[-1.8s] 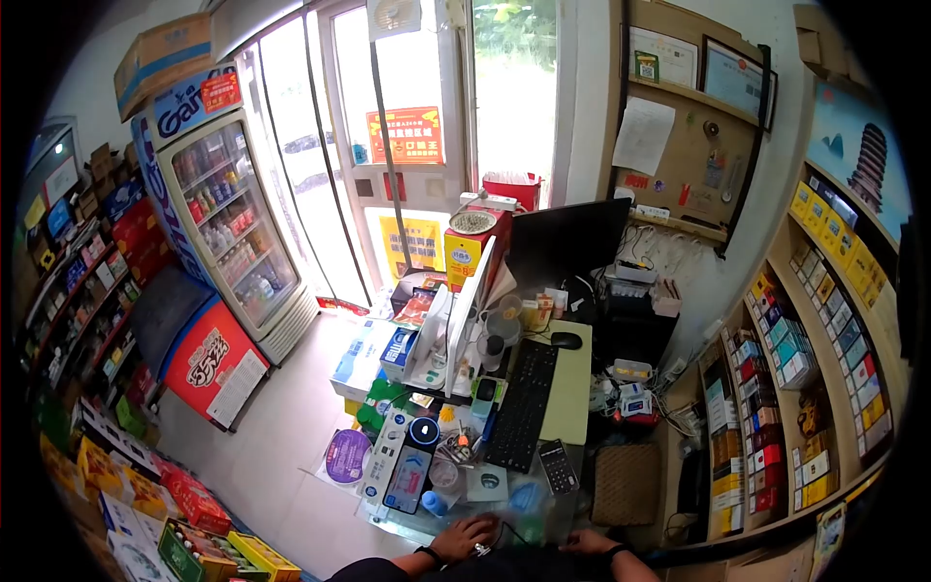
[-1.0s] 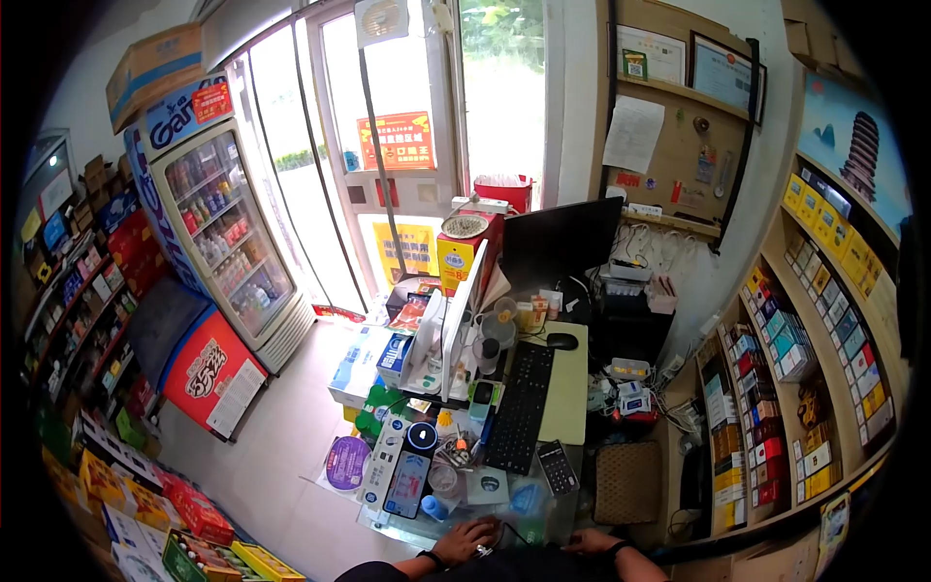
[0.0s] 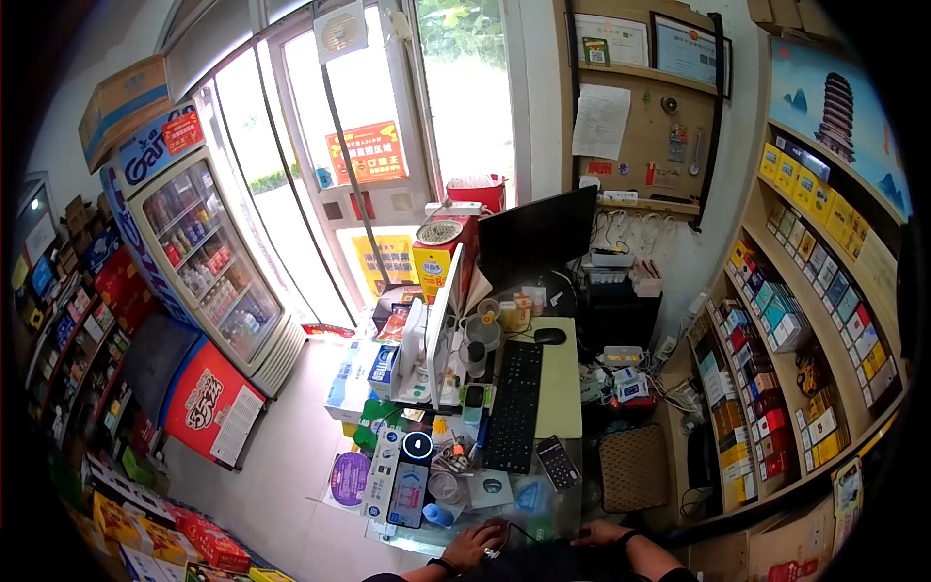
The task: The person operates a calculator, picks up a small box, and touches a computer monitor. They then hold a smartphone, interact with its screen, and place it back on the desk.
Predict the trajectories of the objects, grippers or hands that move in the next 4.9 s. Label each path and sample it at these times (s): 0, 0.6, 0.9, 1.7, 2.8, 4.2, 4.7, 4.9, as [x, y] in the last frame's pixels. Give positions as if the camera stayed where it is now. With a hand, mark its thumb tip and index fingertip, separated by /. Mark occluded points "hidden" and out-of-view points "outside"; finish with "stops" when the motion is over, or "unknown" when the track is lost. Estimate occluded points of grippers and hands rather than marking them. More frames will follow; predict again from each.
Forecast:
black smartphone with calculator app: [557, 463] [557, 463] [557, 463] [557, 463] [557, 463] [551, 486] stops
right hand: [570, 544]/[579, 540] [574, 540]/[579, 540] [574, 543]/[577, 540] [572, 544]/[581, 540] [572, 546]/[579, 540] [548, 517]/[572, 479] [541, 507]/[566, 471] [539, 501]/[560, 467]

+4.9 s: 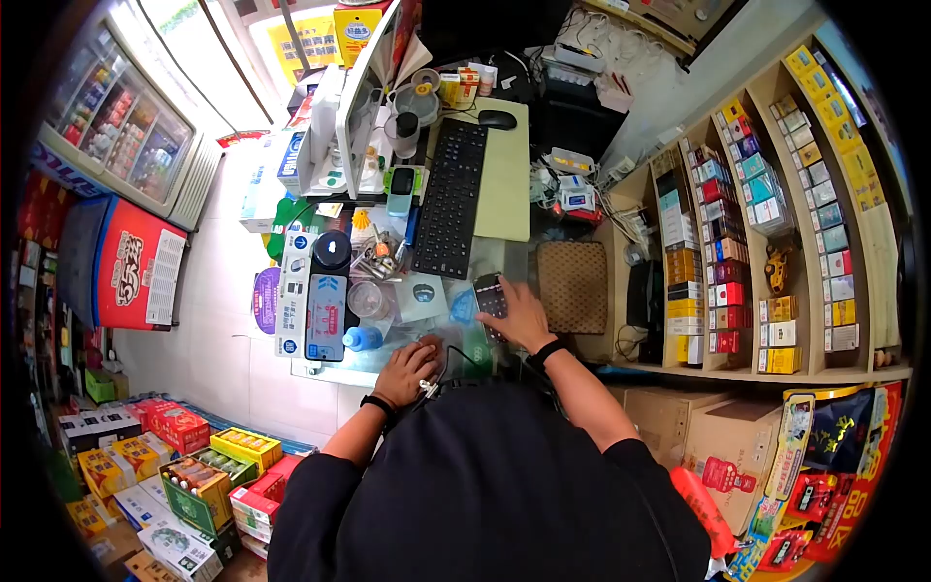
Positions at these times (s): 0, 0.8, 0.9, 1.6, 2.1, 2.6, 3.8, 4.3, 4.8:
right hand: [480, 318]/[504, 277] [487, 330]/[508, 289] [485, 325]/[507, 285] [483, 320]/[504, 283] [483, 325]/[503, 288] [492, 328]/[515, 292] [512, 322]/[503, 305] [516, 317]/[503, 295] [519, 326]/[512, 323]

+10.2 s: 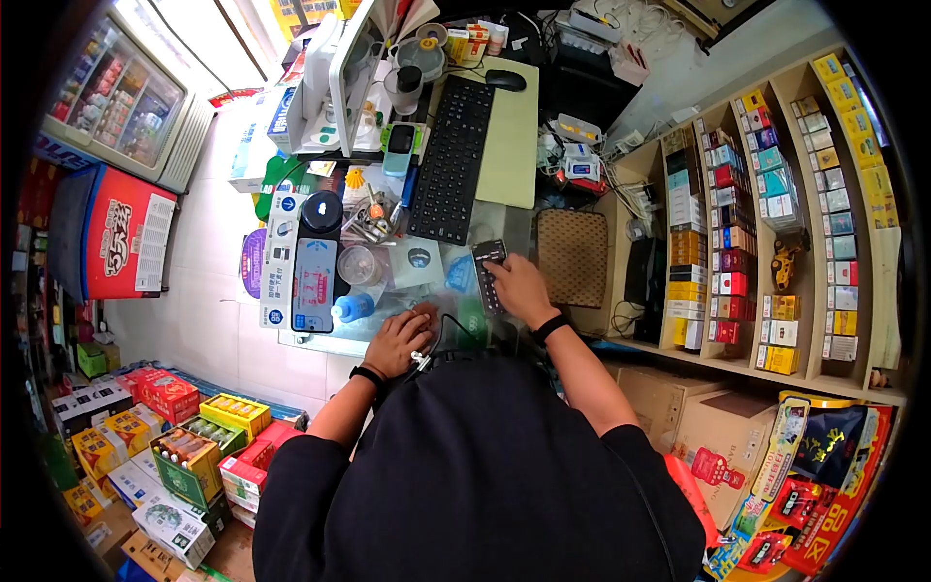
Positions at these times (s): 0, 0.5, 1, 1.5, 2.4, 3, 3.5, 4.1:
right hand: [501, 278]/[490, 264] [524, 283]/[518, 265] [518, 283]/[514, 268] [517, 279]/[513, 268] [519, 277]/[516, 269] [520, 278]/[514, 269] [504, 316]/[518, 281] [488, 306]/[521, 257]

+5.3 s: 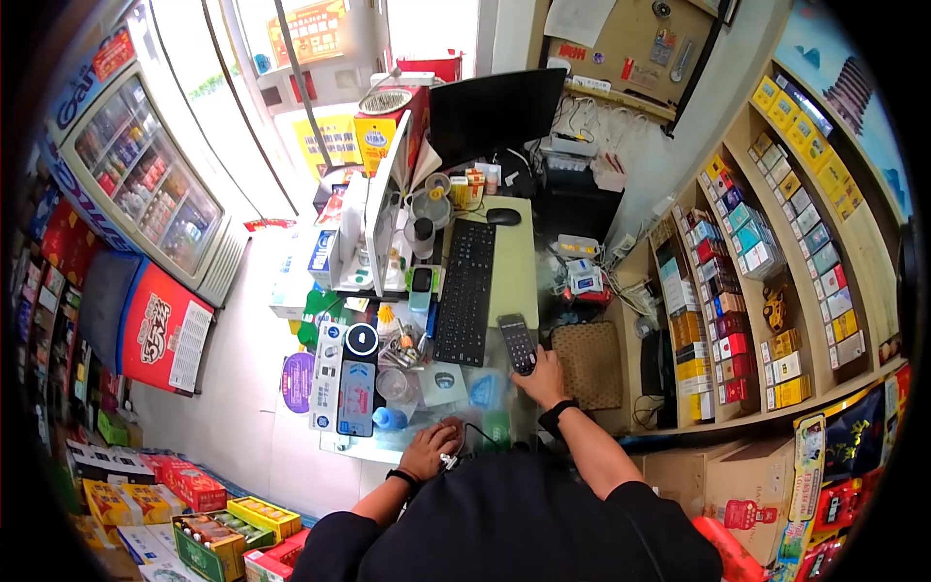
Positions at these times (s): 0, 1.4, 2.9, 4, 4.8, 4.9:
black smartphone with calculator app: [518, 343] [513, 375] stops
right hand: [513, 376]/[542, 346] [496, 390]/[511, 363] [511, 381]/[527, 358] [508, 363]/[518, 362] [521, 379]/[523, 356] [516, 382]/[516, 357]

